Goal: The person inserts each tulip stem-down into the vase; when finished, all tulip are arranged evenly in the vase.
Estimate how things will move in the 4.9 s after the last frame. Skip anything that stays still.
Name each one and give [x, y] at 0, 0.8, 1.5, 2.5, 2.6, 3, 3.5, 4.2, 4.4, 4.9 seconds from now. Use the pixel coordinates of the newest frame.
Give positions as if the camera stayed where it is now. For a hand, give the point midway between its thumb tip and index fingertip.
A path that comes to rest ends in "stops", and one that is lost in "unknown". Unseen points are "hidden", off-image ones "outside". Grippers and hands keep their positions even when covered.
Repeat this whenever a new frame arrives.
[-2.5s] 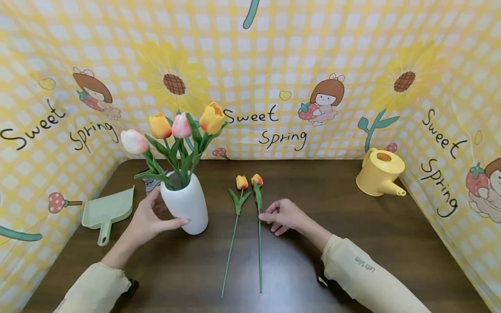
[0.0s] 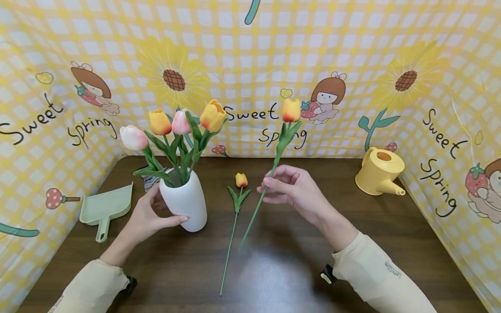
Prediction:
yellow-orange tulip with green stem: [271, 175] [270, 139] [237, 137] [199, 156] [196, 156] [190, 163] stops
right hand: [258, 181] [245, 148] [215, 143] [188, 167] [187, 168] [202, 173] [229, 198] [227, 217] stops

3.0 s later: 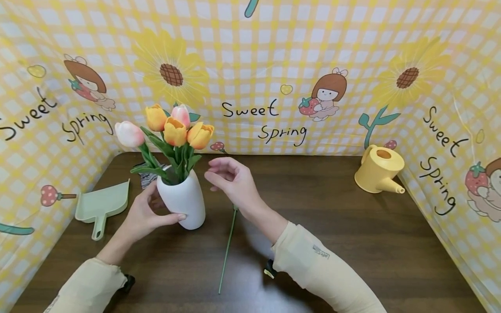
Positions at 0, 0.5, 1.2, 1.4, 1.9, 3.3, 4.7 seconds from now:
yellow-orange tulip with spread leaves: [234, 215] [234, 215] [234, 215] [234, 215] [234, 215] [242, 217] [269, 154]
right hand: [201, 170] [227, 196] [226, 215] [224, 214] [224, 216] [231, 217] [254, 159]

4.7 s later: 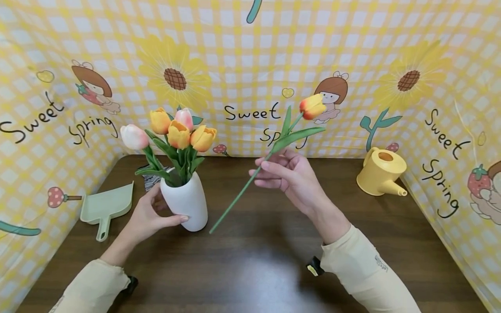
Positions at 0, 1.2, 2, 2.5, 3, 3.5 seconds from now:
yellow-orange tulip with spread leaves: [270, 156] [234, 149] [208, 160] [192, 163] [182, 166] [187, 169]
right hand: [256, 161] [213, 156] [191, 167] [180, 169] [175, 174] [189, 182]

